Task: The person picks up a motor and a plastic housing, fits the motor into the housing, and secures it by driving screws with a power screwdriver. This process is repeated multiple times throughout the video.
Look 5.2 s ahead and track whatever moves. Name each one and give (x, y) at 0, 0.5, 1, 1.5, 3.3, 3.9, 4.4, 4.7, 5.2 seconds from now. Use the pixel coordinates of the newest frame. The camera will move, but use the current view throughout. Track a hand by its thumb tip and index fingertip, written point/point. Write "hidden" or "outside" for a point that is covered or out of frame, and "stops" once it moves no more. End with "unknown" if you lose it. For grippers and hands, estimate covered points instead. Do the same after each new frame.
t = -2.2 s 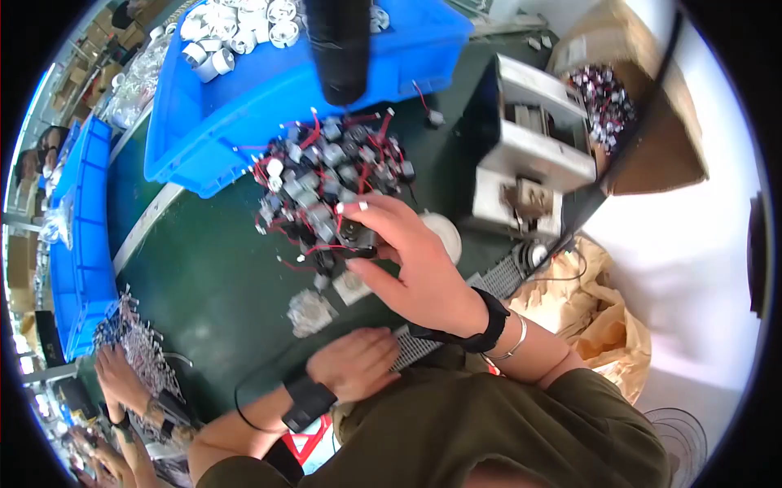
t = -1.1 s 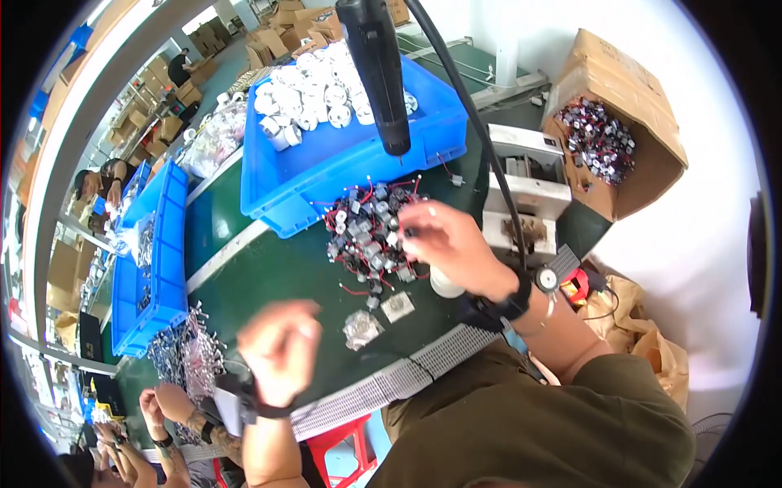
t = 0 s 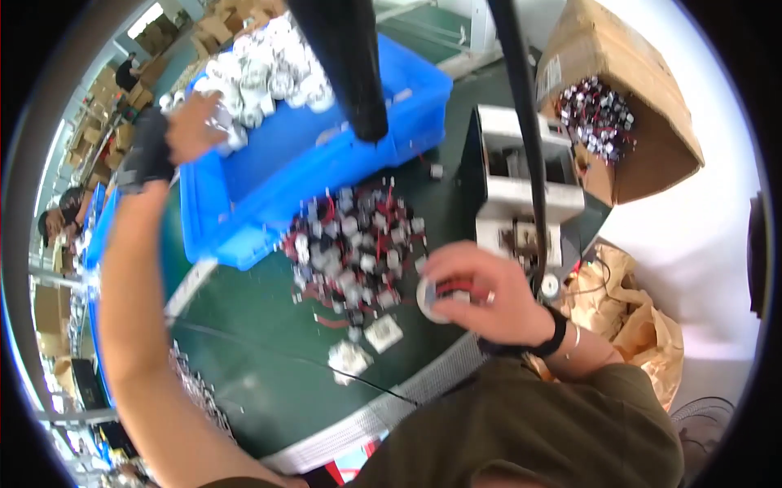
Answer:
black power screwdriver: (342, 61) (342, 61) (342, 61) (342, 61) (342, 61) (342, 61) (506, 142) (577, 201) (568, 205)
small motor with red wire: (440, 290) (477, 297) (471, 285) (440, 291) (429, 313) (437, 295) (438, 285) (427, 292) (424, 296)
round white plastic housing: (221, 122) (65, 293) (452, 306) (440, 301) (435, 310) (441, 302) (443, 292) (433, 294) (431, 296)
left hand: (219, 140)/(218, 100) (221, 264)/(179, 162) (453, 309)/(447, 269) (447, 308)/(432, 263) (432, 333)/(419, 302) (439, 313)/(431, 283) (433, 305)/(428, 278) (424, 312)/(427, 290) (419, 316)/(424, 292)
right hand: (440, 312)/(430, 278) (489, 311)/(483, 275) (477, 301)/(472, 273) (448, 296)/(442, 281) (524, 242)/(498, 224) (410, 160)/(464, 71) unknown

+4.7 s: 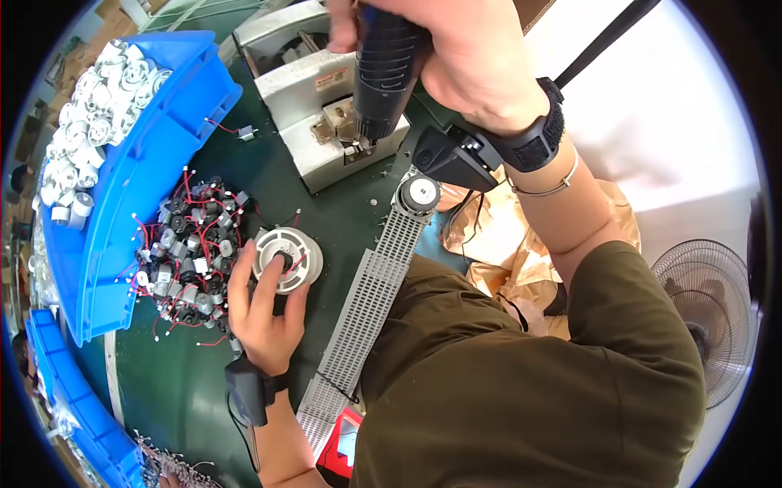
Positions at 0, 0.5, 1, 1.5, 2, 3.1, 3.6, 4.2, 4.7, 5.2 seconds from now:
black power screwdriver: (391, 63) (384, 76) (385, 83) (314, 124) (312, 123) (321, 154) (295, 128) (268, 84) (103, 107) (103, 107)
small motor with red wire: (283, 260) (283, 262) (282, 260) (279, 260) (273, 266) (275, 260) (263, 285) (178, 373) (140, 419) hidden
round white plastic housing: (282, 260) (283, 260) (282, 260) (281, 259) (277, 263) (280, 258) (273, 273) (152, 405) stops
small motor with red wire: hidden hidden hidden hidden hidden hidden hidden hidden (235, 335) (252, 244)
left hand: (295, 283)/(277, 258) (291, 289)/(274, 262) (288, 286)/(273, 263) (308, 275)/(284, 259) (309, 270)/(288, 256) (313, 275)/(291, 260) (307, 268)/(278, 259) (201, 357)/(187, 363) (249, 352)/(213, 346) (116, 145)/(111, 122)
right hand: outside outside outside (247, 16)/(192, 24) (158, 90)/(122, 96) (174, 179)/(155, 120) (111, 219)/(102, 127) (103, 111)/(125, 79) (245, 357)/(220, 334) (256, 275)/(234, 248)

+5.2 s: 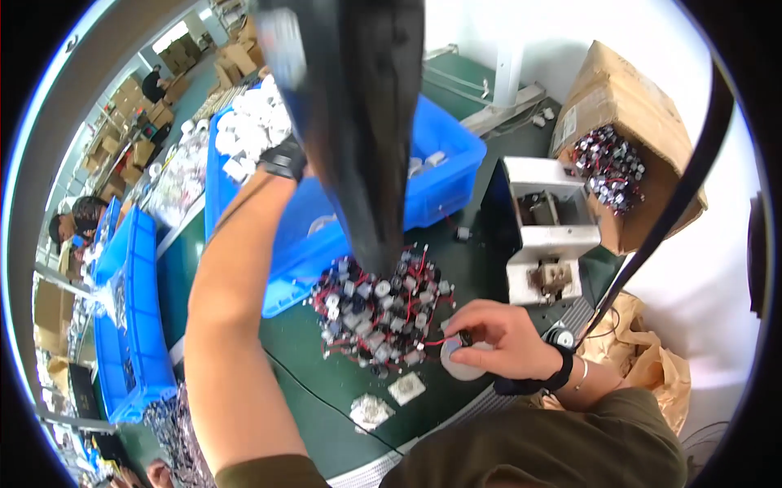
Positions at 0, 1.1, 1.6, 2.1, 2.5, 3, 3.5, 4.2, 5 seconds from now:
black power screwdriver: (352, 116) (352, 116) (352, 116) (352, 116) (352, 116) (381, 146) (577, 238) (570, 263) (519, 277)
small motor with red wire: (463, 339) (505, 323) (482, 341) (473, 356) (472, 351) (470, 346) (452, 349) (452, 351) (466, 350)
round white plastic housing: hidden (453, 360) (469, 355) (466, 357) (466, 353) (472, 349) (461, 353) (464, 355) (468, 353)
left hand: (336, 164)/(335, 138) (442, 366)/(424, 330) (470, 369)/(452, 324) (477, 368)/(452, 332) (480, 364)/(434, 316) (469, 366)/(471, 348) (450, 370)/(455, 349) (450, 372)/(457, 352) (467, 367)/(467, 349)
right hand: (455, 360)/(447, 334) (501, 326)/(499, 295) (484, 345)/(478, 325) (465, 362)/(474, 348) (477, 359)/(474, 351) (352, 159)/(355, 145) (618, 241)/(623, 196) (589, 280)/(602, 228) (550, 322)/(518, 267)

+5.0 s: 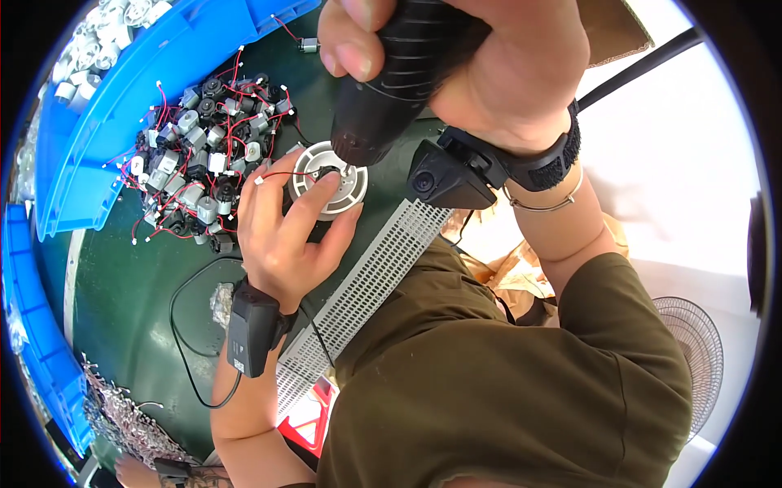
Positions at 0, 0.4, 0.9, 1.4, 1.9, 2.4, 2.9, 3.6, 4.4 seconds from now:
black power screwdriver: (397, 76) (403, 86) (481, 23) outside hidden hidden hidden hidden hidden
small motor with red wire: (329, 177) (332, 177) (341, 179) (181, 258) (98, 318) stops
round white plastic housing: (330, 178) (333, 180) (340, 180) (88, 284) (98, 317) stops
small motor with red wire: hidden hidden hidden hidden hidden (211, 120) (267, 102) (357, 76) (327, 177)
round white plastic housing: hidden hidden hidden hidden hidden hidden (101, 109) (301, 172) (324, 181)
left hand: (343, 208)/(331, 176) (346, 210)/(334, 178) (355, 210)/(342, 182) (94, 280)/(76, 282) unknown
right hand: outside (336, 29)/outside (323, 29)/outside unknown

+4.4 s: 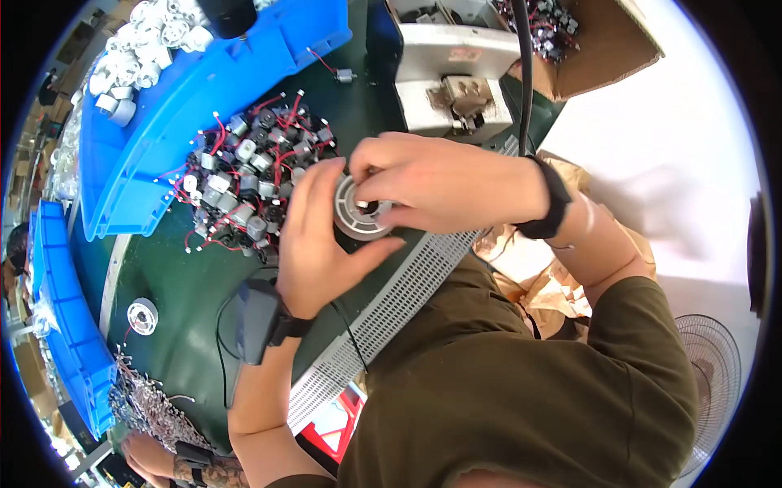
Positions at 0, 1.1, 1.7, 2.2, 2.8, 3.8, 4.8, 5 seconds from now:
black power screwdriver: (229, 17) (518, 79) (526, 97) (425, 109) (408, 132) (323, 18) stops
small motor with red wire: (365, 205) (366, 204) (364, 203) (367, 203) (366, 204) hidden hidden (151, 301)
round white plastic housing: (363, 207) (349, 215) (351, 211) (368, 203) (370, 203) (146, 274) (151, 303) (151, 303)
small motor with red wire: hidden hidden hidden hidden hidden hidden (242, 143) (315, 113)
left hand: (384, 236)/(344, 164) (356, 241)/(354, 210) (359, 236)/(354, 209) (377, 228)/(366, 203) (381, 229)/(370, 204) (159, 280)/(143, 273) (165, 60)/(163, 44) (136, 103)/(122, 82)
right hand: (385, 206)/(354, 182) (530, 18)/outside (545, 39)/outside (385, 12)/outside (354, 81)/(320, 3) outside (255, 159)/(241, 131) (320, 127)/(305, 98)

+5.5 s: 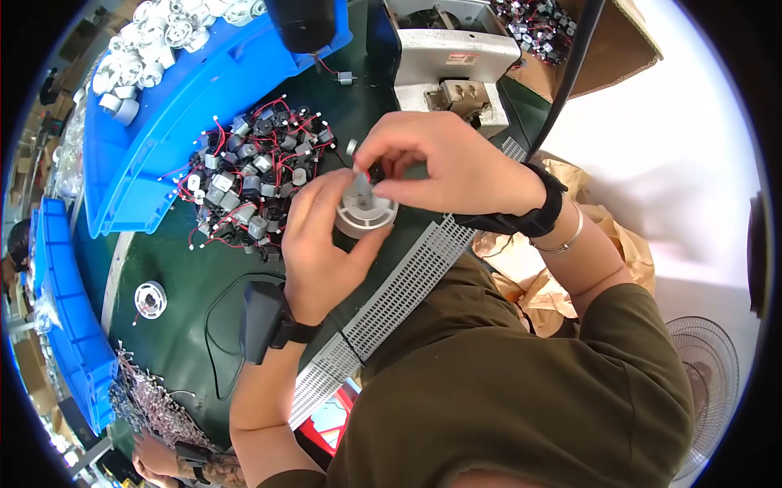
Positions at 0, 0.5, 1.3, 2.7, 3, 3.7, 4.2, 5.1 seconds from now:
black power screwdriver: (303, 24) (303, 24) (303, 24) (508, 101) (436, 90) (390, 117) (411, 105) (414, 112)
small motor with red wire: (364, 184) (373, 185) (370, 203) (353, 208) (360, 202) (367, 200) (364, 203) hidden
left hand: (377, 222)/(350, 171) (388, 234)/(352, 153) (378, 242)/(359, 192) (349, 234)/(351, 206) (362, 231)/(358, 204) (373, 232)/(366, 203) (328, 217)/(316, 191) (356, 204)/(351, 192)
right hand: (383, 195)/(365, 167) (393, 192)/(370, 174) outside (525, 33)/outside outside (316, 51)/outside (343, 32)/outside (372, 2)/outside

